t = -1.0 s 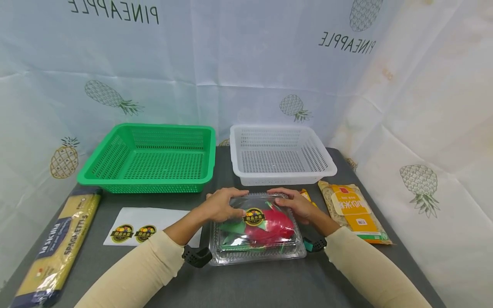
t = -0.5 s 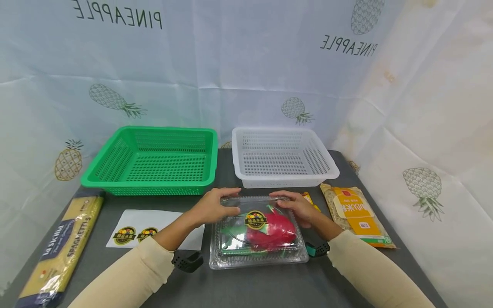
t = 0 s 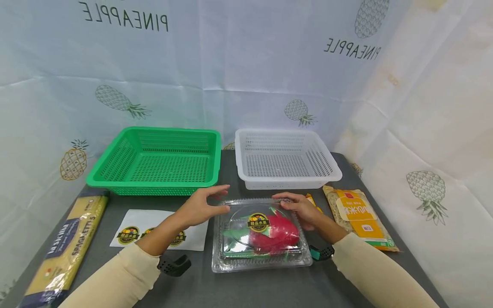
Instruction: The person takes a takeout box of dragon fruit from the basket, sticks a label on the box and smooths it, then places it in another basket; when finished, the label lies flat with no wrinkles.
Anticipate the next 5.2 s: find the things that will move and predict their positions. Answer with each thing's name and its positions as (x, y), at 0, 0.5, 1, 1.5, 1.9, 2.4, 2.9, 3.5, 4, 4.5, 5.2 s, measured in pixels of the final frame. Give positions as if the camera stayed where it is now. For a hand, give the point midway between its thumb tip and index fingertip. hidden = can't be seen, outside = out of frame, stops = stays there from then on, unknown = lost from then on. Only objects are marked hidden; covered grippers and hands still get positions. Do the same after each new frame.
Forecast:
clear plastic takeout box of dragon fruit with a label: (260, 234) (261, 232) (262, 225) (262, 219) (262, 215) (261, 213) (260, 211) (257, 210) (249, 206) (238, 195) (218, 180)
left hand: (228, 199) (209, 193) (185, 186) (172, 182) (158, 178) (136, 173) (118, 168) (104, 164) (104, 166) (103, 168) (104, 170)
right hand: (276, 202) (279, 198) (282, 190) (283, 184) (283, 181) (282, 177) (281, 174) (277, 173) (271, 167) (261, 158) (242, 144)

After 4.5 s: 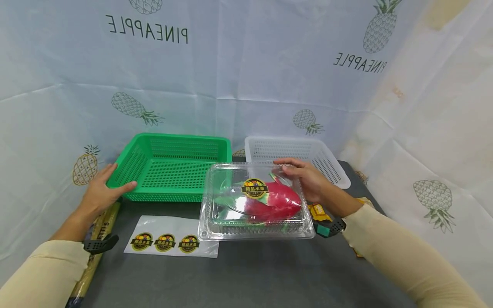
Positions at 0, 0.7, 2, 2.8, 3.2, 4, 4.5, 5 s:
clear plastic takeout box of dragon fruit with a label: (256, 201) (235, 186) (207, 157) (195, 160) (188, 164) (178, 170) (167, 170) (166, 171)
right hand: (278, 165) (259, 151) (232, 128) (217, 133) (208, 138) (197, 146) (186, 152) (184, 150)

